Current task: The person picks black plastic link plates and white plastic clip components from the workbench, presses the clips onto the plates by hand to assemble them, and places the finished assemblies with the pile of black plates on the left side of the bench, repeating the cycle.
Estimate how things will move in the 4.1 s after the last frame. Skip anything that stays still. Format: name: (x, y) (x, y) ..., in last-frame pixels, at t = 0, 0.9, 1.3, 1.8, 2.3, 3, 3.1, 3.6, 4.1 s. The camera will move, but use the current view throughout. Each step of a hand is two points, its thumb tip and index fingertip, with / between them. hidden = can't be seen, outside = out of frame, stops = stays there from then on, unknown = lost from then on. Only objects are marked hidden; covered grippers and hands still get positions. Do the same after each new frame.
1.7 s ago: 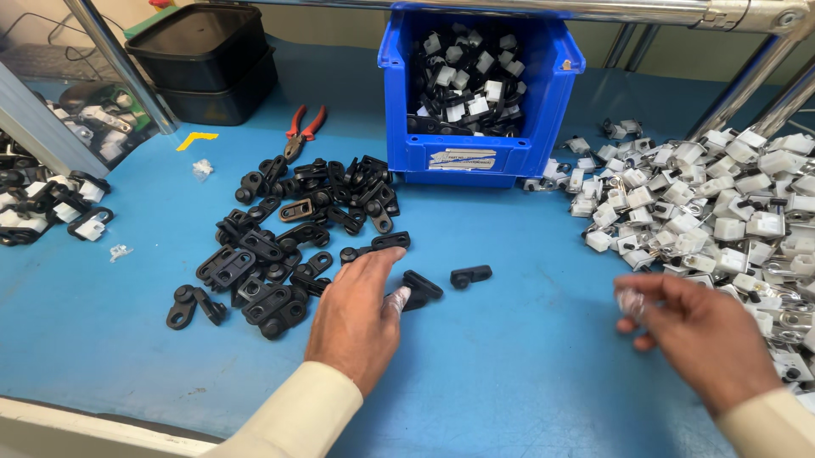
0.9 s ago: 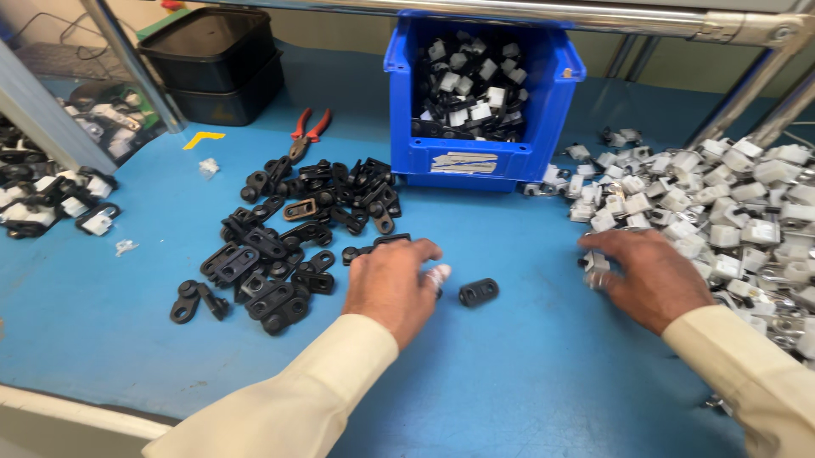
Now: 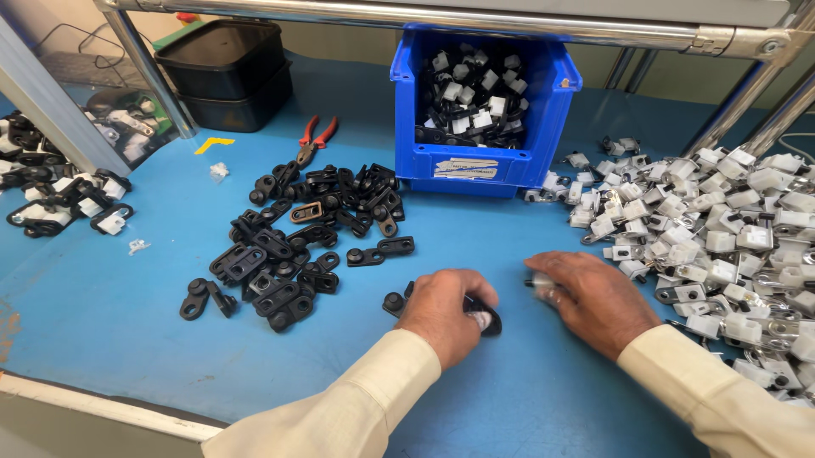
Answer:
black plastic link plate: (484, 318) (487, 323) (504, 328) (504, 332) (503, 335) (499, 330) (498, 327) (495, 310) (486, 312)
white plastic clip with metal tab: (542, 285) (533, 298) (517, 305) (500, 316) (496, 318) (497, 310) (497, 309) (500, 300) (490, 305)
left hand: (483, 320)/(488, 305) (472, 311)/(469, 304) (485, 315)/(478, 306) (488, 324)/(466, 325) (482, 305)/(477, 320) (485, 320)/(474, 337) (476, 316)/(477, 331) (491, 316)/(487, 286) (493, 329)/(483, 295)
right hand: (550, 295)/(533, 262) (527, 303)/(537, 283) (512, 312)/(515, 297) (498, 327)/(503, 302) (499, 324)/(501, 307) (500, 315)/(489, 300) (495, 309)/(486, 292) (507, 309)/(502, 284) (508, 295)/(498, 309)

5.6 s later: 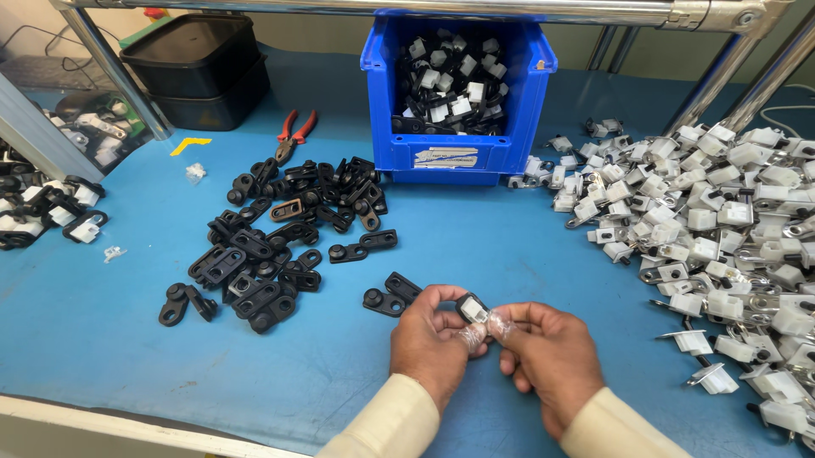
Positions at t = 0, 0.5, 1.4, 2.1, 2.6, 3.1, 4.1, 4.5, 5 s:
black plastic link plate: (470, 309) (470, 308) (479, 311) (491, 302) (485, 298) (495, 314) (506, 321) (475, 325) hidden
white plastic clip with metal tab: (474, 309) (471, 307) (473, 304) (491, 301) (487, 295) (495, 313) (504, 319) (472, 320) hidden
white plastic clip with metal tab: (714, 379) (714, 379) (714, 379) (714, 379) (714, 379) (714, 379) (714, 379) (697, 365) (678, 349)
left hand: (479, 327)/(470, 298) (479, 322)/(467, 299) (484, 316)/(464, 301) (483, 299)/(488, 306) (481, 301)/(480, 307) (496, 321)/(490, 321) (502, 322)/(493, 325) (458, 344)/(455, 325) (380, 311)/(371, 283)
right hand: (493, 320)/(488, 319) (503, 310)/(490, 326) (500, 303)/(489, 312) (509, 298)/(500, 306) (506, 306)/(495, 314) (511, 297)/(504, 309) (530, 326)/(519, 294) (479, 303)/(471, 301) (616, 272)/(625, 261)

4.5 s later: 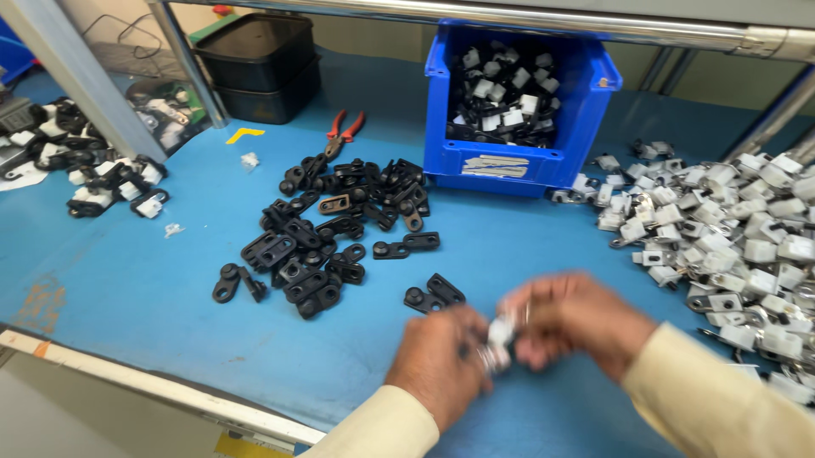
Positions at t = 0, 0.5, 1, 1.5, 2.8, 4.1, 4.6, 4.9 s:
black plastic link plate: (423, 302) (423, 302) (427, 301) (433, 327) (460, 354) (524, 338) (522, 345) (538, 355)
white plastic clip with metal tab: (736, 337) (736, 337) (736, 337) (554, 310) (543, 328) (570, 331) (563, 333) (558, 328)
white plastic clip with metal tab: (743, 403) (724, 385) (705, 366) stops
left hand: (488, 353)/(485, 333) (412, 311)/(405, 283) (425, 309)/(418, 279) (428, 322)/(431, 302) (444, 352)/(437, 320) (508, 351)/(493, 347) (506, 332)/(505, 348) (510, 323)/(505, 328)
right hand: (511, 314)/(501, 311) (655, 297)/(664, 287) (693, 341)/(686, 321) (553, 296)/(550, 269) (521, 338)/(533, 307) (535, 353)/(542, 320) (531, 362)/(532, 329) (530, 343)/(528, 318)

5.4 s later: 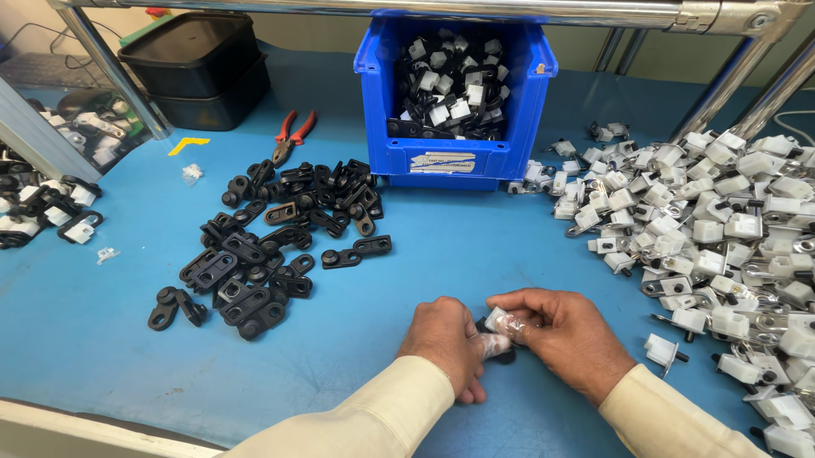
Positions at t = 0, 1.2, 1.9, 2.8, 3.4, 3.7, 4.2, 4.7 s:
black plastic link plate: (498, 346) (485, 321) (495, 332) (487, 324) (508, 352) (496, 342) (492, 328) (512, 332)
white plastic clip with metal tab: (499, 321) (498, 315) (494, 327) (490, 321) (508, 345) (496, 338) (495, 326) (512, 331)
left hand: (505, 338)/(474, 353) (497, 345)/(482, 299) (496, 344)/(496, 307) (495, 344)/(490, 313) (507, 361)/(505, 329) (498, 356)/(494, 328) (506, 339)/(489, 322) (512, 340)/(510, 326)
right hand: (506, 324)/(493, 307) (502, 316)/(495, 302) (507, 322)/(510, 334) (518, 332)/(508, 345) (513, 322)/(509, 342) (522, 349)/(504, 332) (521, 333)/(511, 342) (532, 299)/(516, 315)

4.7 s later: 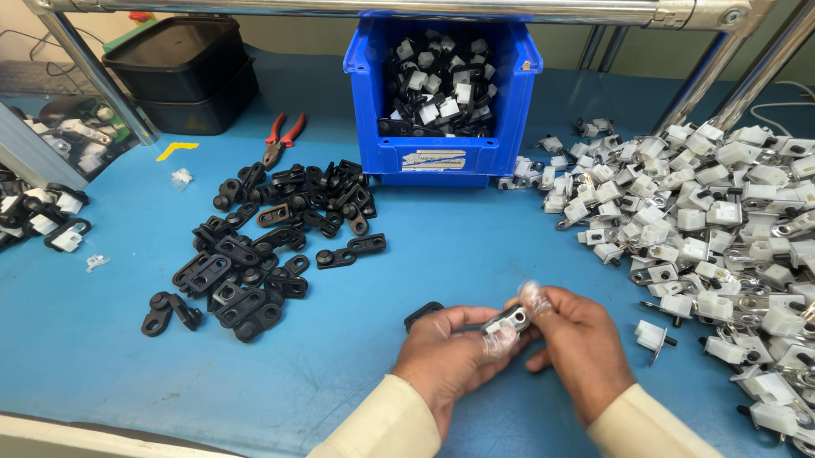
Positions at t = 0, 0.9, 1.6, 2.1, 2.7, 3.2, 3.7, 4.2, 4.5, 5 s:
black plastic link plate: (507, 326) (494, 331) (487, 318) (491, 312) (495, 310) (472, 276) hidden hidden hidden hidden
black plastic link plate: (423, 316) (423, 316) (423, 316) (423, 316) (423, 316) (423, 316) (418, 316) (432, 333) (438, 323) (445, 330)
white plastic clip with metal tab: (507, 324) (495, 331) (490, 317) (492, 310) (493, 310) (476, 270) hidden hidden hidden hidden
white plastic clip with metal tab: (651, 336) (651, 336) (651, 336) (651, 336) (651, 336) (651, 336) (651, 336) (610, 337) (601, 336) (588, 321)
left hand: (507, 333)/(504, 320) (506, 337)/(489, 333) (496, 320)/(484, 328) (494, 310)/(485, 318) (487, 302)/(488, 315) (444, 343)/(431, 328) (421, 332)/(398, 302) (418, 323)/(435, 316) (436, 322)/(423, 302) (448, 310)/(438, 310)
right hand: (525, 292)/(510, 309) (510, 305)/(503, 323) (504, 303)/(491, 316) (512, 315)/(496, 316) (535, 323)/(523, 296) (485, 242)/(470, 242) (648, 301)/(657, 287) (618, 342)/(616, 321) (601, 344)/(606, 318) (584, 323)/(599, 297)

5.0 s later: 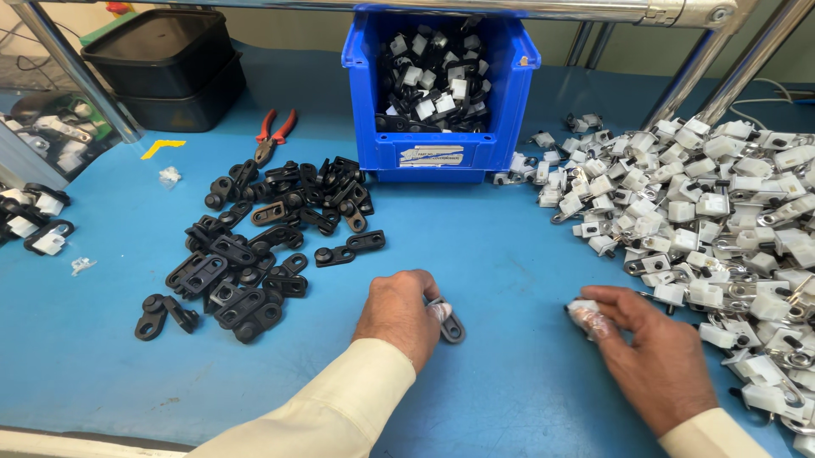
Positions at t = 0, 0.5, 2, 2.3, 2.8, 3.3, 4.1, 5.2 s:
black plastic link plate: (450, 324) (444, 332) (496, 349) (496, 351) (481, 332) (473, 337) (474, 327) (487, 326)
white plastic clip with metal tab: (585, 312) (561, 314) (504, 316) (495, 320) (495, 330) (485, 332) (481, 318) (488, 310)
left hand: (446, 306)/(436, 306) (436, 315)/(421, 312) (476, 338)/(457, 337) (476, 337)/(459, 352) (462, 329)/(456, 351) (455, 331)/(464, 345) (492, 342)/(458, 361) (465, 314)/(450, 301)
right hand: (578, 314)/(592, 289) (556, 320)/(568, 301) (501, 330)/(510, 303) (491, 331)/(497, 304) (497, 344)/(502, 314) (488, 347)/(491, 319) (492, 328)/(473, 300) (486, 318)/(482, 290)

